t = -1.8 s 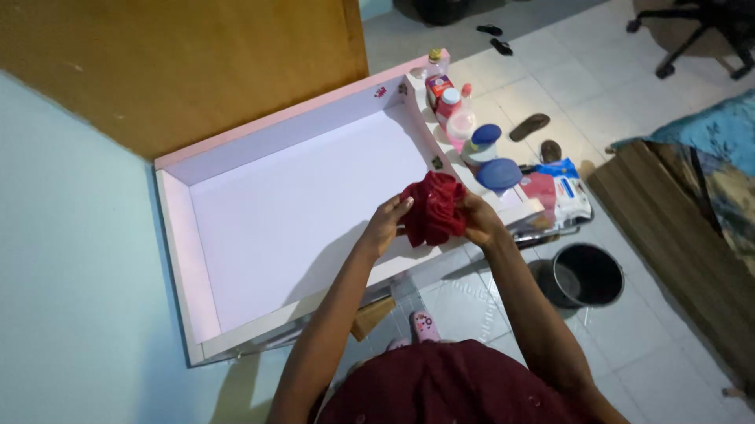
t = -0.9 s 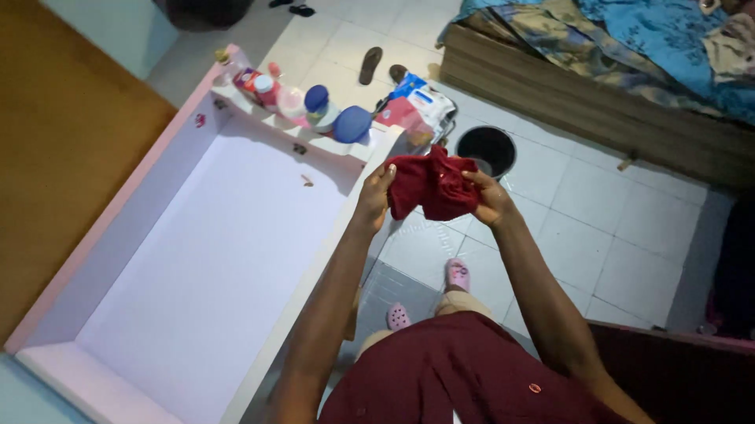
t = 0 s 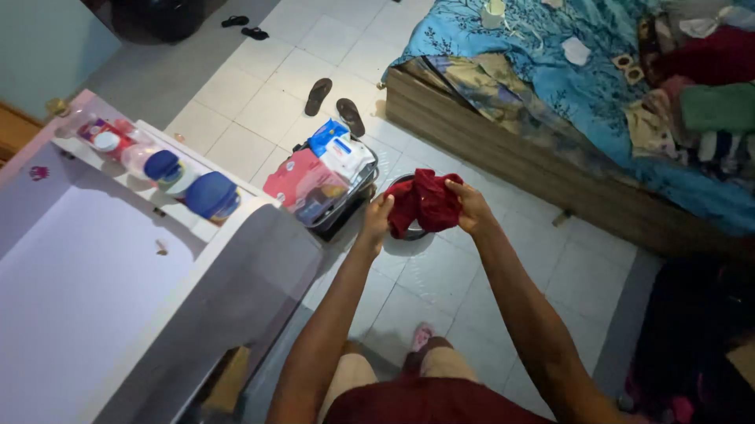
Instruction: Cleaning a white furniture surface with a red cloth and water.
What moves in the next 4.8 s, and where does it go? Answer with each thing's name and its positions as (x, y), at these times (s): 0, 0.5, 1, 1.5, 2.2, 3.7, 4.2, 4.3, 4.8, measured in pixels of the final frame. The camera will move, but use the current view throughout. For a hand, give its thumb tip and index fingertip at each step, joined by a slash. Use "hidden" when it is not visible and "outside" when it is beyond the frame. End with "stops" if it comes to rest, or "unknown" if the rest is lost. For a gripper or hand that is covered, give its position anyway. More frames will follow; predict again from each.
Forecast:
red cloth: (425, 201) (442, 184) (440, 200) (449, 211) (447, 220) (442, 220) (445, 208) (445, 206) (448, 201)
left hand: (392, 196)/(401, 191) (413, 179)/(418, 182) (417, 190)/(417, 190) (433, 202)/(433, 199) (437, 225)/(436, 212) (438, 201)/(446, 209) (448, 196)/(452, 203) (451, 201)/(452, 203) (448, 195)/(456, 196)
right hand: (449, 180)/(443, 179) (462, 166)/(461, 165) (462, 190)/(463, 190) (465, 201)/(467, 199) (438, 236)/(442, 224) (442, 206)/(440, 208) (446, 188)/(442, 188) (457, 182)/(442, 188) (458, 186)/(450, 185)

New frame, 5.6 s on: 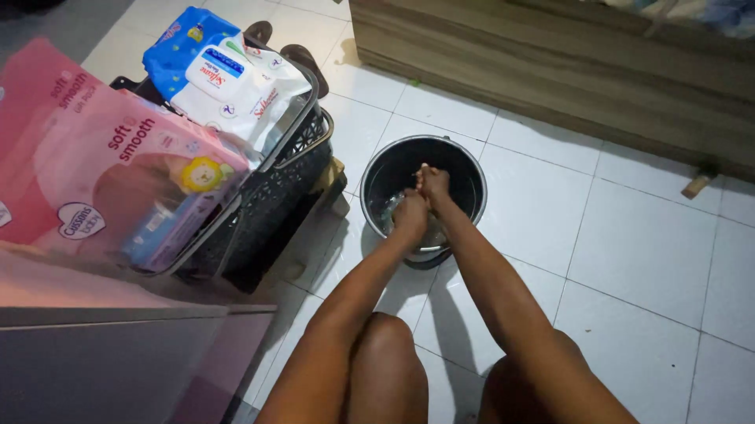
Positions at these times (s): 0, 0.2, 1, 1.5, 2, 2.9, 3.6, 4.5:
red cloth: (422, 192) (421, 191) (436, 180) (421, 195) (421, 199) (418, 194) (368, 153) (323, 109)
left hand: (420, 202)/(412, 199) (422, 189)/(409, 191) (427, 180)/(448, 181) (433, 209)/(425, 204) (419, 205)/(415, 204) (408, 191)/(396, 173) (366, 137)/(374, 134) (280, 85)/(307, 92)
right hand: (422, 164)/(419, 173) (420, 157)/(416, 175) (451, 157)/(436, 115) (408, 163)/(398, 165) (435, 165)/(428, 168) (414, 185)/(411, 180) (413, 109)/(397, 122) (371, 49)/(368, 54)

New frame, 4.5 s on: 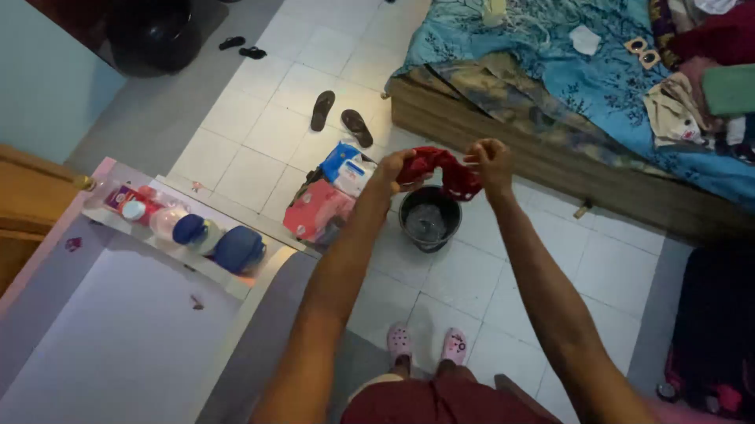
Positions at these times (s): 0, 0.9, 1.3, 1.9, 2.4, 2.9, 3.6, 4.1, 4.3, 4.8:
red cloth: (439, 168) (445, 182) (423, 222) (386, 265) (318, 329) (292, 409) outside outside outside outside
left hand: (412, 151)/(424, 154) (419, 167)/(428, 173) (395, 189)/(414, 194) (336, 274)/(343, 262) (268, 382)/(242, 350) outside outside outside outside outside
right hand: (476, 144)/(472, 145) (456, 168)/(459, 154) (437, 164)/(433, 161) (392, 206)/(382, 201) (337, 258)/(329, 263) (327, 366)/(290, 355) outside outside outside outside

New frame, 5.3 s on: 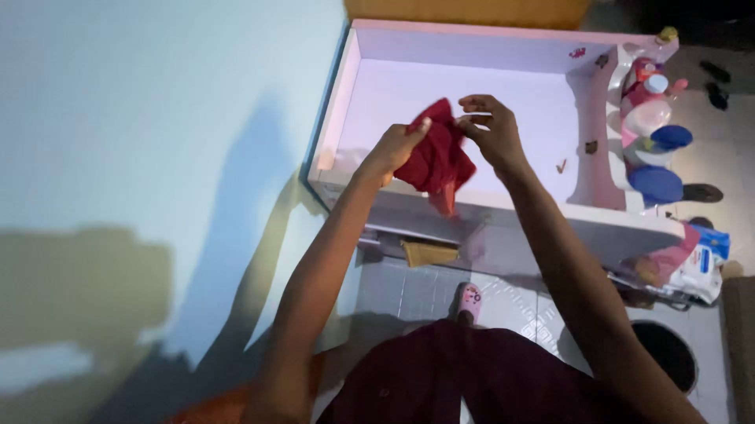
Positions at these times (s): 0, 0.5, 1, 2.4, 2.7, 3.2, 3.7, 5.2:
red cloth: (435, 153) (467, 108) (514, 95) (352, 162) (358, 154) (372, 103) (474, 92) (367, 122)
left hand: (433, 122)/(434, 146) (445, 88)/(464, 92) (391, 157)/(378, 143) (367, 154)/(347, 132) (368, 157)/(348, 137) (368, 157)/(349, 138) (365, 156)/(349, 138) (356, 147)/(340, 128)
right hand: (461, 122)/(464, 102) (483, 97)/(468, 101) (507, 94)/(524, 79) (344, 187)/(335, 162) (345, 175)/(339, 157) (359, 110)/(359, 96) (456, 92)/(453, 78) (367, 136)/(350, 131)

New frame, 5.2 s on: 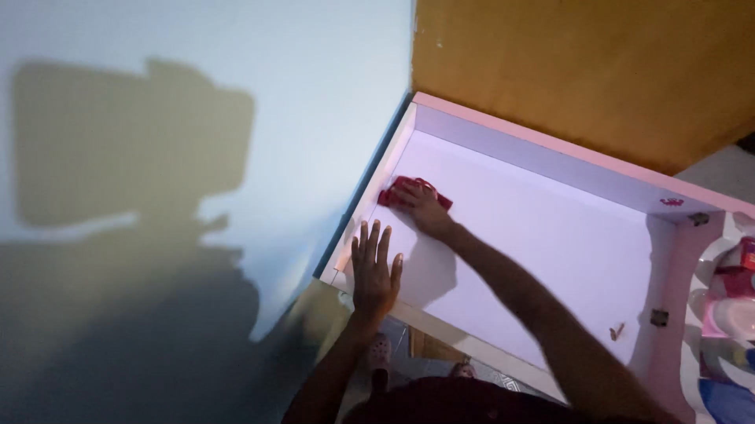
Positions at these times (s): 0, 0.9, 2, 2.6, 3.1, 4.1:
red cloth: (414, 196) (500, 148) (463, 191) (449, 244) (554, 332) (544, 308)
left hand: (398, 255)/(387, 227) (399, 252)/(385, 224) (405, 248)/(392, 223) (401, 246)/(389, 223) (400, 248)/(387, 227) (531, 288)/(532, 282)
right hand: (409, 210)/(393, 199) (498, 158)/(477, 147) (446, 206)/(444, 187) (444, 257)/(431, 242) (558, 332)/(540, 329) (553, 310)/(566, 286)

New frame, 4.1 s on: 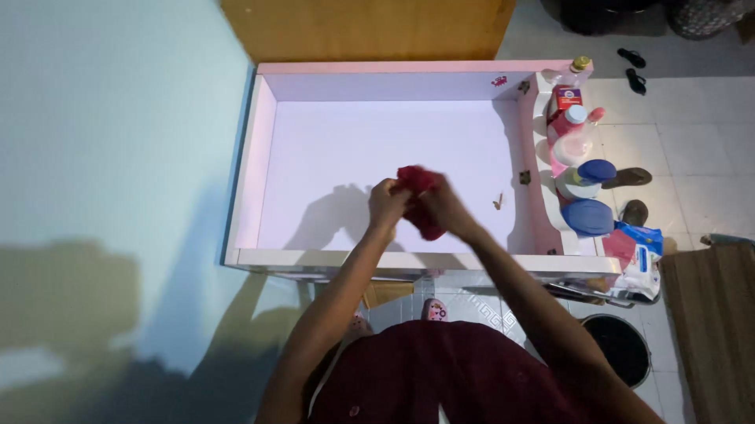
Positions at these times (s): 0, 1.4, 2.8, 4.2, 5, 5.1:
red cloth: (421, 200) (415, 162) (463, 198) (533, 269) (511, 266) (508, 265)
left hand: (408, 190)/(409, 185) (409, 194)/(395, 159) (416, 211)/(420, 173) (449, 226)/(469, 200) (412, 203)/(426, 182) (408, 203)/(422, 184)
right hand: (421, 196)/(426, 173) (409, 176)/(406, 162) (451, 206)/(438, 193) (503, 252)/(510, 247) (509, 267)/(519, 253) (500, 264)/(514, 258)

